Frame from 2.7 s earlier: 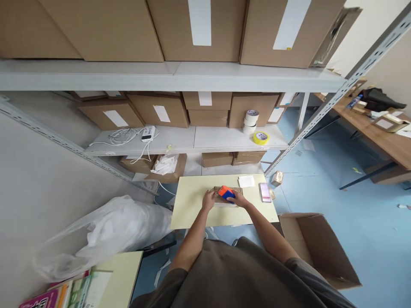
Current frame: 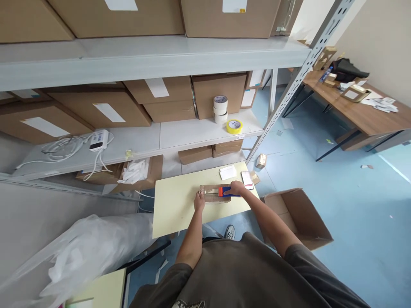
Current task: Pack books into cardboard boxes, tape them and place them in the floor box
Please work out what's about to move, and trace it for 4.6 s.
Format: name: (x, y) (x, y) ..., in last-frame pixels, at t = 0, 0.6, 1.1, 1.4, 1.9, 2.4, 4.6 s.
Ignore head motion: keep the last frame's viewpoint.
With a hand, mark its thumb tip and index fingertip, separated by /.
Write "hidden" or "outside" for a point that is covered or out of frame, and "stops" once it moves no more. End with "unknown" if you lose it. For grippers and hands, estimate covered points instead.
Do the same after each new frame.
small cardboard box: (214, 194) (208, 193) (189, 197) (193, 195) (196, 192) (183, 193) (209, 194)
orange and blue tape dispenser: (226, 192) (236, 191) (197, 191) (202, 191) (233, 190) (199, 192) (215, 191)
left hand: (202, 192)/(202, 192) (194, 191)/(195, 193) (182, 186)/(185, 190) (187, 185)/(190, 189) (185, 185)/(189, 190) (164, 184)/(166, 187) (201, 185)/(199, 186)
right hand: (224, 196)/(231, 190) (230, 193)/(239, 192) (190, 195)/(199, 191) (198, 194)/(205, 191) (229, 192)/(237, 193) (196, 193)/(203, 192) (212, 195)/(221, 190)

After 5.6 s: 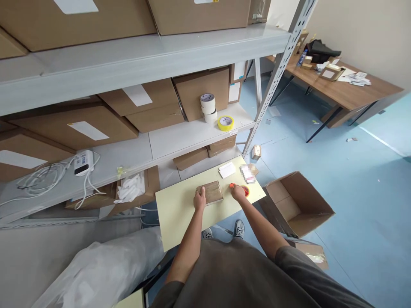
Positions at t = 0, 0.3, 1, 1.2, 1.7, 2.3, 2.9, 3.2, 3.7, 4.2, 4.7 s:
small cardboard box: (211, 193) (209, 191) (204, 189) stops
white shipping label: (227, 170) (227, 170) (227, 170) (227, 170) (226, 169) (227, 169) (227, 170) (226, 169) (229, 167) (234, 164) (234, 165)
left hand: (202, 188)/(199, 190) (202, 187)/(200, 189) (199, 199)/(194, 195) (204, 186)/(202, 180) (222, 173)/(219, 170) (223, 172)/(221, 171) (223, 167)/(224, 167) (223, 168)/(224, 166) (225, 164)/(224, 168) (231, 166)/(228, 166) (230, 166)/(227, 168)

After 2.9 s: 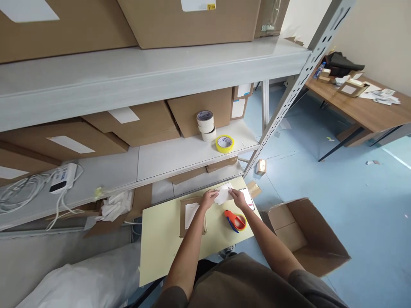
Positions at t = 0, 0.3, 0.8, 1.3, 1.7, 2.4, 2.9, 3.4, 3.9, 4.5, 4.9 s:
white shipping label: (223, 195) (222, 195) (225, 195) (231, 193) (231, 194) (224, 204) (186, 206) (196, 207) (203, 214) (177, 220) (151, 224)
label backing paper: hidden hidden hidden hidden hidden hidden hidden hidden hidden (193, 225) (179, 223)
left hand: (219, 193)/(220, 192) (218, 195)/(219, 192) (220, 193)/(219, 195) (227, 196)/(224, 195) (226, 196)/(222, 197) (216, 203)/(218, 203) (191, 214)/(193, 211) (199, 213)/(190, 205) (192, 219)/(201, 213) (162, 224)/(171, 222) (141, 235)/(150, 232)
right hand: (229, 191)/(227, 193) (232, 196)/(230, 188) (221, 207)/(220, 199) (240, 193)/(239, 194) (243, 189)/(244, 191) (228, 202)/(224, 198) (204, 218)/(203, 216) (208, 220)/(208, 222) (210, 222)/(210, 224) (199, 226)/(205, 227) (180, 226)/(187, 220)

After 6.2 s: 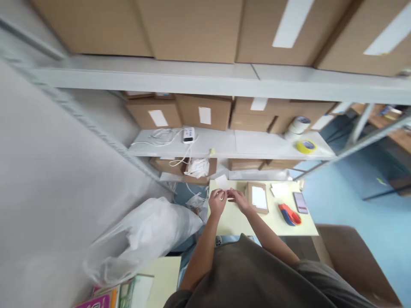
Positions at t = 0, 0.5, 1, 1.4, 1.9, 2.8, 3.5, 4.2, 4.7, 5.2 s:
small cardboard box: (258, 198) (258, 198) (258, 198) (255, 193) (241, 194) (305, 204) (384, 285) (353, 279) (334, 275) (334, 275)
white shipping label: (222, 183) (257, 192) (256, 198) (258, 195) hidden hidden hidden hidden hidden hidden
left hand: (225, 193)/(226, 193) (252, 199)/(249, 197) (251, 204)/(250, 203) (258, 201)/(256, 194) (246, 201)/(238, 193) (316, 215)/(310, 197) outside (388, 254)/(380, 239) (304, 197)/(298, 188) (268, 189)/(262, 181)
right hand: (231, 189)/(227, 195) (261, 200)/(260, 203) (259, 207)/(260, 201) (263, 207)/(261, 201) unknown

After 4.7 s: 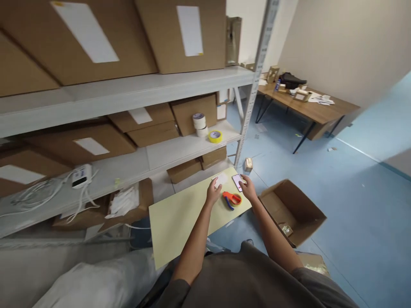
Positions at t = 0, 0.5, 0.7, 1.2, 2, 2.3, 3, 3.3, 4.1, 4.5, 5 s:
orange and blue tape dispenser: (231, 199) (231, 199) (231, 199) (233, 200) (221, 182) (208, 181) (188, 187) (191, 172) (192, 155) (193, 148) (193, 148)
left hand: (222, 184)/(219, 178) (195, 192)/(191, 186) (203, 198)/(199, 192) (223, 215)/(220, 210) (205, 197)/(204, 194) (192, 187)/(190, 178) (157, 191)/(164, 189) (166, 184)/(163, 175) (168, 190)/(162, 182) (166, 203)/(163, 196) (156, 257)/(149, 249)
right hand: (240, 182)/(239, 175) (219, 185)/(218, 177) (227, 190)/(226, 184) (230, 207)/(232, 203) (221, 189)/(223, 184) (210, 189)/(211, 186) (188, 195)/(193, 190) (191, 179)/(193, 175) unknown

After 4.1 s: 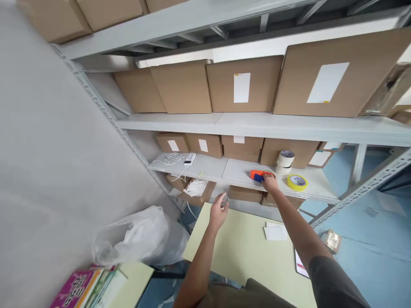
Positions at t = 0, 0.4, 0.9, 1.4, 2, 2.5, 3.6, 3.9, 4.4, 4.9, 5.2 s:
purple book: (73, 289) (73, 289) (73, 289) (73, 289) (73, 289) (71, 306) outside (85, 303) (197, 242) (237, 229) (235, 221)
left hand: (227, 203)/(226, 193) (219, 212)/(220, 204) (192, 248)/(191, 236) outside/(107, 302) outside outside outside outside (185, 264)/(187, 244) (225, 238)/(224, 224) (228, 226)/(229, 216)

